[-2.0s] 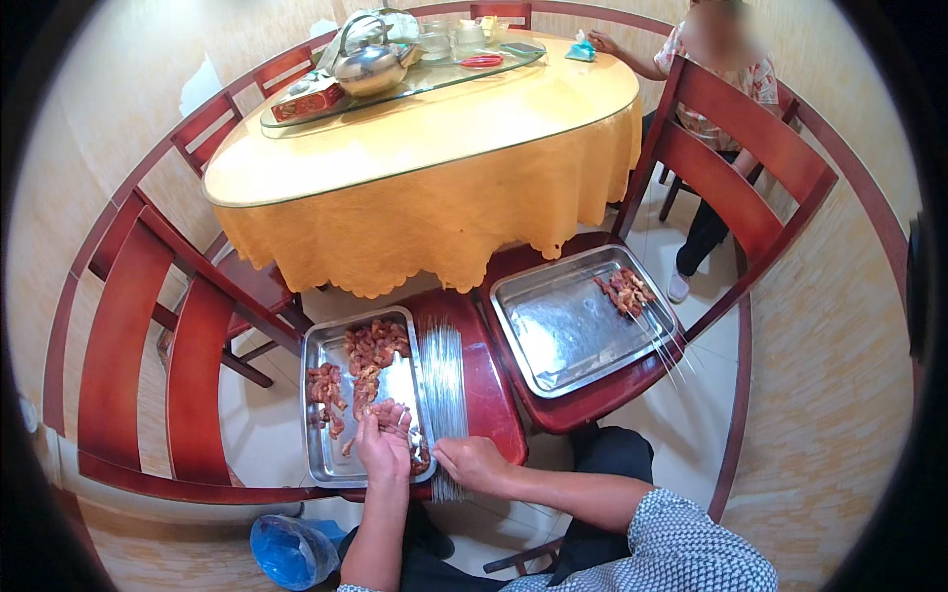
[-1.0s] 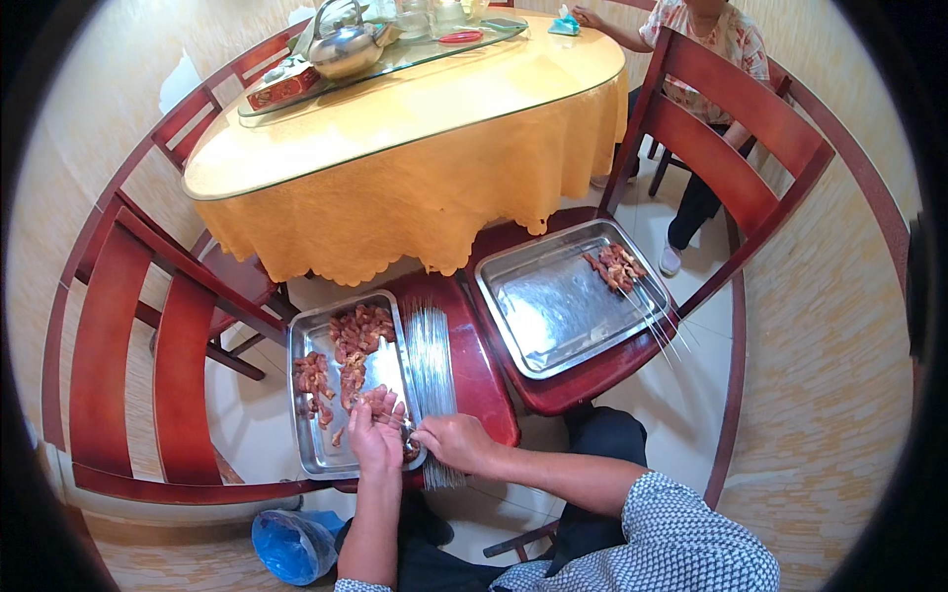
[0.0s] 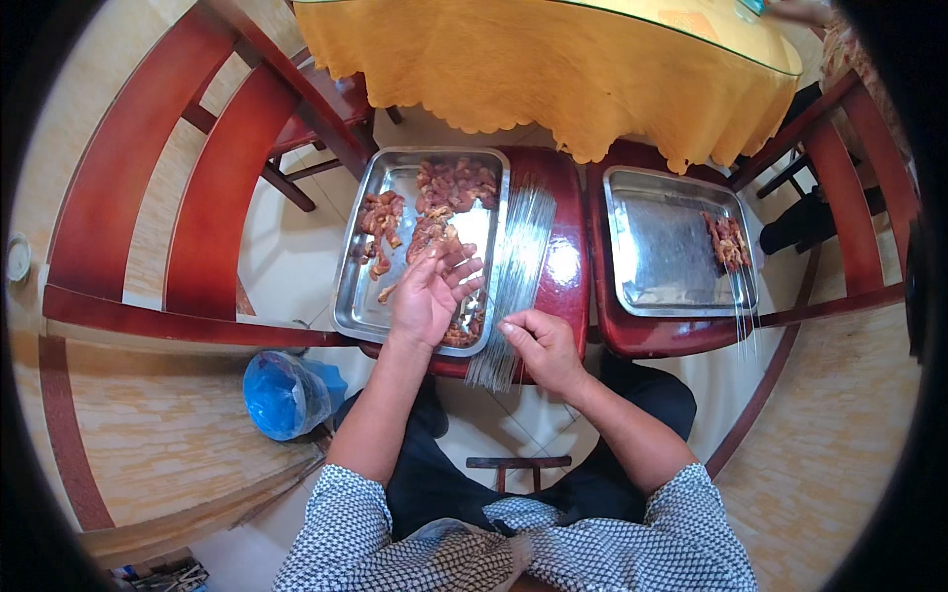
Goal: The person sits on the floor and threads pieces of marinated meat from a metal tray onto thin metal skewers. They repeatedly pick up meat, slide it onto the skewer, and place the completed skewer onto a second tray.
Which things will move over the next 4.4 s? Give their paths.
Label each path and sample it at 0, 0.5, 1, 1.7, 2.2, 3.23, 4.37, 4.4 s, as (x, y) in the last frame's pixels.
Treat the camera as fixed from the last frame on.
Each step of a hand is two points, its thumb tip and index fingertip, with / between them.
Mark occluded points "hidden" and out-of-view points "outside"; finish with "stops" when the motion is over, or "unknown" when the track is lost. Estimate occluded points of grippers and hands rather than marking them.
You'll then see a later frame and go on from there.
orange fatty meat piece: (443, 255) (414, 248) (421, 260) (424, 266) stops
left hand: (427, 252)/(451, 240) (398, 242)/(414, 236) (399, 249)/(412, 242) (402, 245)/(419, 243) (409, 250)/(418, 244) stops
right hand: (508, 328)/(505, 329) (508, 342)/(504, 342) (503, 345)/(503, 345) stops

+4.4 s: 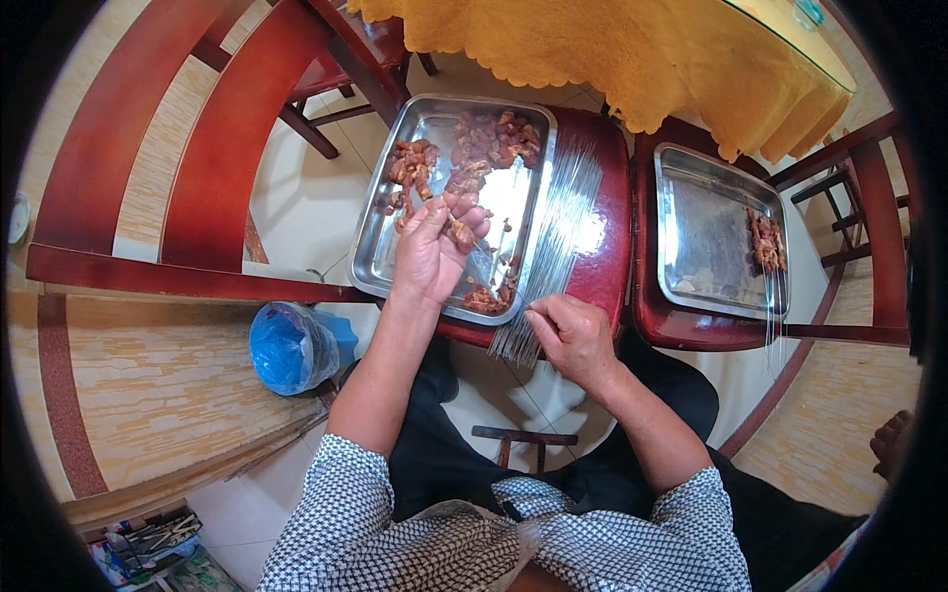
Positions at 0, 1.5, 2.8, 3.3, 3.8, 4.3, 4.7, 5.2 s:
thin metal skewer: (507, 292) (527, 284) (540, 279) (529, 290) (515, 303) stops
orange fatty meat piece: (458, 229) (482, 226) (520, 255) (510, 266) (496, 285) (499, 285) (499, 282) (499, 277)
reddish meat strip: hidden (414, 247) hidden (430, 214) (429, 210) (431, 205) stops
left hand: (441, 205)/(451, 198) (479, 228)/(486, 218) (411, 219)/(401, 218) (410, 208)/(430, 204) (428, 205)/(438, 202) (434, 206)/(449, 208) (438, 207)/(455, 212) (442, 209)/(456, 213)
right hand: (534, 315)/(539, 317) (546, 309)/(549, 309) (555, 300)/(558, 301) (547, 309)/(548, 311) (533, 320)/(538, 322) (535, 319)/(539, 321) unknown

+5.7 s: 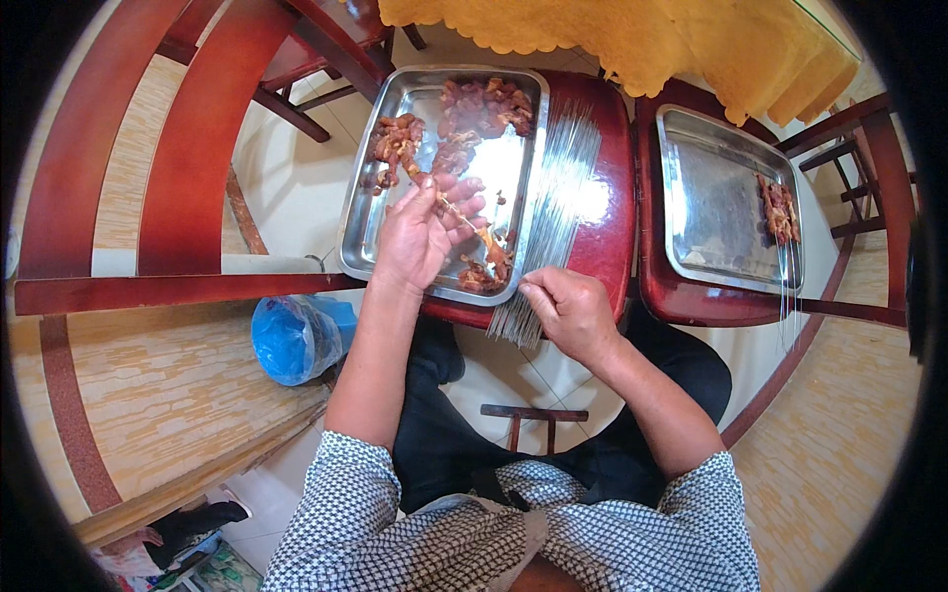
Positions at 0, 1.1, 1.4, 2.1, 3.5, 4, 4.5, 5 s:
thin metal skewer: (510, 266) (509, 279) (510, 276) (512, 270) (549, 253) (541, 259) (540, 264) (532, 270)
orange fatty meat piece: (493, 249) (493, 260) (492, 258) (496, 253) (529, 222) (519, 228) (517, 235) (508, 242)
reddish meat strip: (419, 176) (441, 195) (440, 197) (458, 213) (502, 183) (490, 192) (486, 197) (474, 204)
small pink meat piece: hidden hidden hidden hidden (402, 230) (402, 230) (398, 226) (408, 198)
left hand: (428, 182)/(450, 181) (424, 181)/(441, 181) (426, 181)/(443, 181) (442, 186)/(461, 190) (373, 194)/(372, 191) (393, 185)/(387, 190) (397, 236)/(390, 231) (400, 202)/(406, 197)
right hand: (527, 287)/(532, 290) (525, 298)/(535, 303) (521, 295)/(530, 298) (525, 289)/(536, 295) (558, 275)/(561, 275) (555, 277)/(559, 281) (552, 282)/(557, 287) (547, 287)/(552, 293)

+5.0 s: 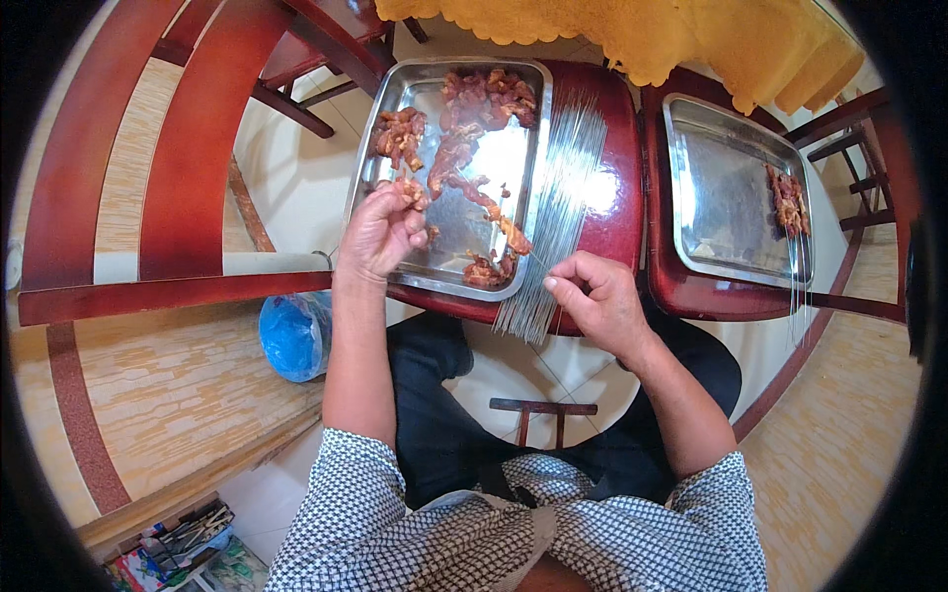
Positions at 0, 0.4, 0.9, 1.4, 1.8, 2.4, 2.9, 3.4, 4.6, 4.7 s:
thin metal skewer: (538, 263) (532, 270) (522, 274) (521, 274) (521, 272) (564, 263) (579, 243) stops
orange fatty meat piece: (512, 235) (507, 244) (499, 254) (499, 254) (499, 251) (541, 233) (558, 214) (564, 218) (554, 216) (554, 216)
reddish meat strip: (477, 197) (471, 208) (467, 224) (467, 222) (468, 221) (507, 191) (529, 169) (533, 173) (523, 173) (524, 171)
small pink meat piece: (410, 192) (428, 184) (440, 183) (450, 186) (455, 188) (438, 207) hidden hidden hidden hidden
left hand: (403, 196)/(408, 191) (413, 178)/(431, 178) (422, 179)/(439, 177) (429, 183)/(448, 178) (432, 185)/(449, 179) (439, 218)/(442, 209) (448, 239)/(447, 216) (449, 248)/(448, 236) (477, 248)/(476, 234) (470, 254)/(468, 238)
right hand: (553, 281)/(557, 287) (548, 291)/(554, 292) (542, 294)/(547, 295) (539, 291)/(544, 291) (537, 288)/(542, 289) (580, 283)/(580, 278) (591, 271)/(592, 265) stops

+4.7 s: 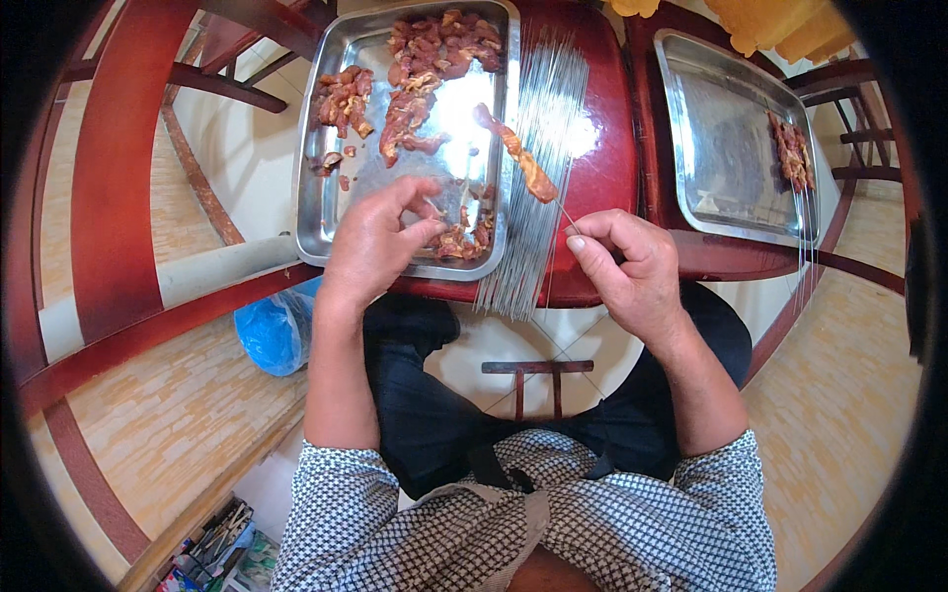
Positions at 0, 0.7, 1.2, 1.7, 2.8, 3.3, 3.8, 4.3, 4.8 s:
thin metal skewer: (563, 210) (564, 210) (555, 216) (512, 260) (506, 253) (502, 250) (510, 241) (517, 232) (508, 250)
orange fatty meat piece: (535, 176) (535, 175) (525, 184) (477, 235) (474, 233) (473, 230) (481, 220) (488, 208) (474, 226)
reddish meat strip: (493, 124) (494, 125) (481, 137) (427, 202) (427, 197) (432, 194) (438, 178) (445, 167) (425, 182)
small pink meat piece: hidden hidden (429, 219) (388, 163) (398, 160) (406, 155) (388, 156) (390, 161) (365, 163)
left hand: (438, 227)/(434, 208) (419, 235)/(423, 226) (416, 196)/(434, 204) (361, 157)/(386, 156) (377, 156)/(399, 158) (389, 156)/(412, 154) (363, 155)/(391, 152) (399, 173)/(402, 161) (355, 182)/(352, 156)
right hand: (578, 242)/(579, 237) (579, 245)/(582, 238) (574, 248)/(575, 243) (538, 282)/(540, 280) (531, 280)/(534, 277) (524, 277)/(531, 274) (532, 272)/(536, 265) (538, 262)/(542, 255) (530, 279)/(532, 273)

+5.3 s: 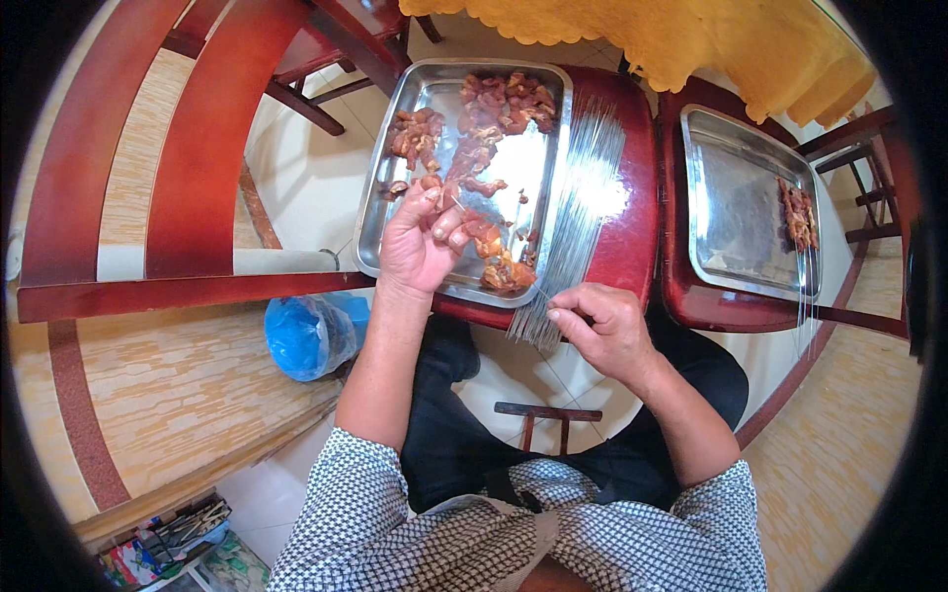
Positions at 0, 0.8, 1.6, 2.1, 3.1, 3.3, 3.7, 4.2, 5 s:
thin metal skewer: (541, 287) (547, 288) (550, 287) (551, 289) (549, 275) (551, 272) (554, 264) (551, 266) (547, 271)
orange fatty meat piece: (515, 268) (522, 268) (525, 268) (527, 270) (530, 252) (532, 248) (537, 242) (531, 244) (526, 249)
reddish meat strip: (478, 228) (484, 227) (487, 231) (487, 240) (499, 216) (504, 212) (512, 204) (505, 204) (499, 214)
small pink meat piece: (437, 189) (449, 187) (453, 190) (456, 207) (480, 188) (487, 188) (493, 186) (486, 186) (464, 185)
left hand: (429, 193)/(434, 182) (442, 188)/(458, 184) (451, 190)/(462, 193) (467, 211)/(470, 214) (470, 190)/(492, 183) (472, 188)/(496, 182) (505, 208)/(515, 199) (502, 212)/(509, 200) (464, 187)/(470, 185)
right hand: (558, 312)/(560, 311) (564, 310)/(566, 309) (566, 309)/(567, 310) (567, 308)/(573, 309) (561, 299)/(564, 300) (559, 296)/(559, 300) (562, 289)/(559, 291) (556, 291)/(558, 293) (554, 293)/(555, 296)

